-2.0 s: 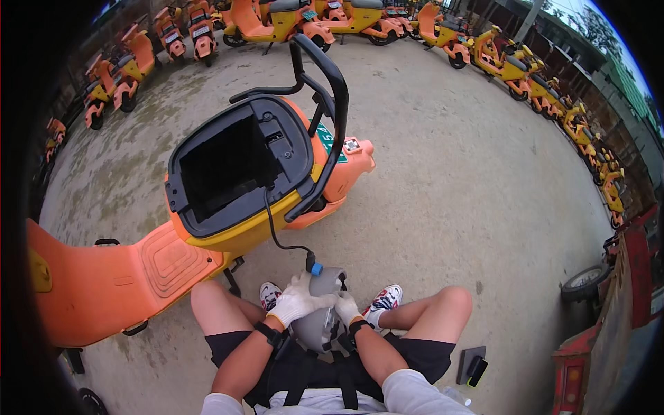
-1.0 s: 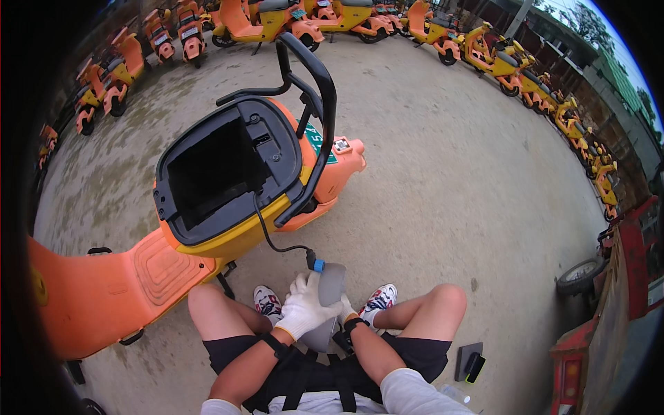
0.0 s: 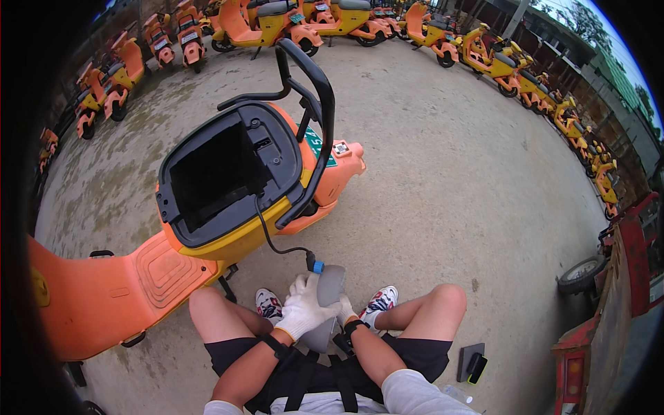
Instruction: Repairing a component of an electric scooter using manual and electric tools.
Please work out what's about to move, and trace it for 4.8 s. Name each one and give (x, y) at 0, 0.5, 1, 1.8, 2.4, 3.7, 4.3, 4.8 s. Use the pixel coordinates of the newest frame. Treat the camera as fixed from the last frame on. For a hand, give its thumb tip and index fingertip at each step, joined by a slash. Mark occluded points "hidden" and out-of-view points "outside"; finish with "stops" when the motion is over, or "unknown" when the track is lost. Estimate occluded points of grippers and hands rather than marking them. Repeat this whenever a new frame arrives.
gray scooter seat with metal bracket: (324, 307) (337, 304) (343, 303) (324, 307) (321, 307) (320, 306) (330, 305) (323, 306)
left hand: (336, 308)/(312, 271) (340, 307)/(316, 271) (351, 306)/(330, 269) (345, 307)/(324, 271) stops
right hand: (328, 293)/(321, 290) (331, 290)/(325, 291) (343, 286)/(336, 285) (337, 288)/(335, 286) stops

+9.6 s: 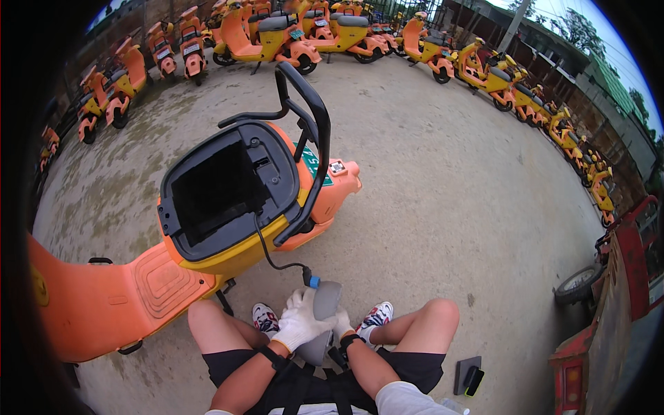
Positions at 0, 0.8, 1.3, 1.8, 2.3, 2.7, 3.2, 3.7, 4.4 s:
right hand: (322, 308)/(322, 303) (329, 307)/(330, 306) (328, 305)/(326, 303) (332, 307)/(330, 304) (396, 219)/(395, 218) (480, 200)/(477, 190) (440, 290)/(434, 286) (438, 289)/(433, 286) (434, 295)/(437, 290)

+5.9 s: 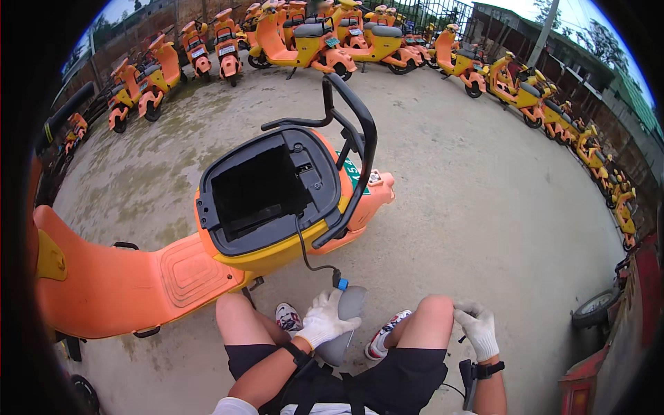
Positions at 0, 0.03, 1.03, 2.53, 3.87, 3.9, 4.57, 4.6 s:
right hand: (458, 311)/(457, 308) (458, 309)/(458, 306) (434, 328)/(433, 320) (422, 300)/(418, 294) (419, 301)/(415, 293) (421, 302)/(417, 295) (428, 304)/(425, 296) (432, 302)/(429, 295)

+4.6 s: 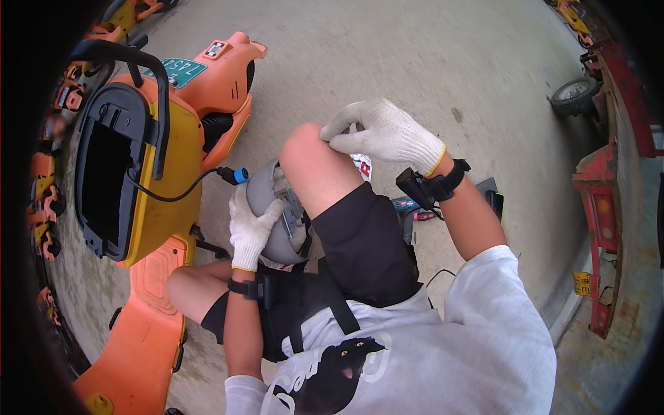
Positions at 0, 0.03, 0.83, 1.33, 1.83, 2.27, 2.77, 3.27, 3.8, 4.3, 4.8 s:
gray scooter seat with metal bracket: (278, 215) (276, 215) (267, 225) (275, 219) (274, 219) (275, 219) (274, 220) (274, 217) (279, 213) (276, 224) (270, 214)
metal socket wrench: hidden hidden hidden hidden hidden hidden (432, 202) (440, 182) (279, 148) (257, 164) (294, 207)
left hand: (280, 206)/(243, 184) (279, 206)/(242, 184) (266, 209)/(231, 190) (275, 205)/(240, 185) (282, 201)/(247, 181) (276, 203)/(242, 183) (275, 204)/(241, 185) (277, 206)/(241, 187) (279, 204)/(242, 184) (264, 211)/(244, 190) (254, 210)/(224, 190)
right hand: (341, 137)/(337, 129) (348, 132)/(343, 125) (398, 196)/(396, 201) (407, 177)/(403, 180) (410, 190)/(408, 192) (436, 181)/(429, 185) (435, 196)/(435, 190) (453, 170)/(456, 160) (306, 75)/(295, 73) (239, 163)/(233, 172) (296, 213)/(297, 213)

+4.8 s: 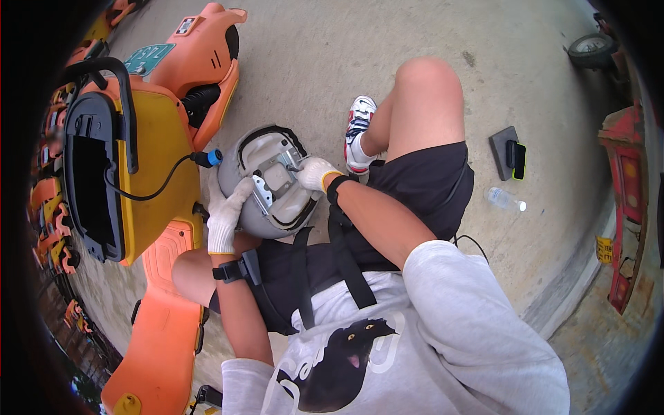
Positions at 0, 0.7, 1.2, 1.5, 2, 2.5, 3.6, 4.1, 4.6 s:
metal socket wrench: (297, 169) (304, 184) (304, 181) (301, 183) (303, 182) hidden (312, 194) (315, 200) hidden
left hand: (248, 181)/(216, 165) (256, 171)/(218, 163) (258, 156)/(219, 155) (263, 159)/(221, 154) (266, 159)/(225, 151) (271, 160)/(228, 151) (256, 160)/(220, 156) (257, 164)/(222, 156) unknown
right hand: (299, 175)/(300, 175) (301, 185)/(307, 192) (304, 181)/(306, 182) (300, 181)/(300, 186) (299, 188)/(304, 195) (302, 194)/(308, 189) (312, 204)/(309, 196) (325, 212)/(322, 203) (351, 167)/(355, 165)

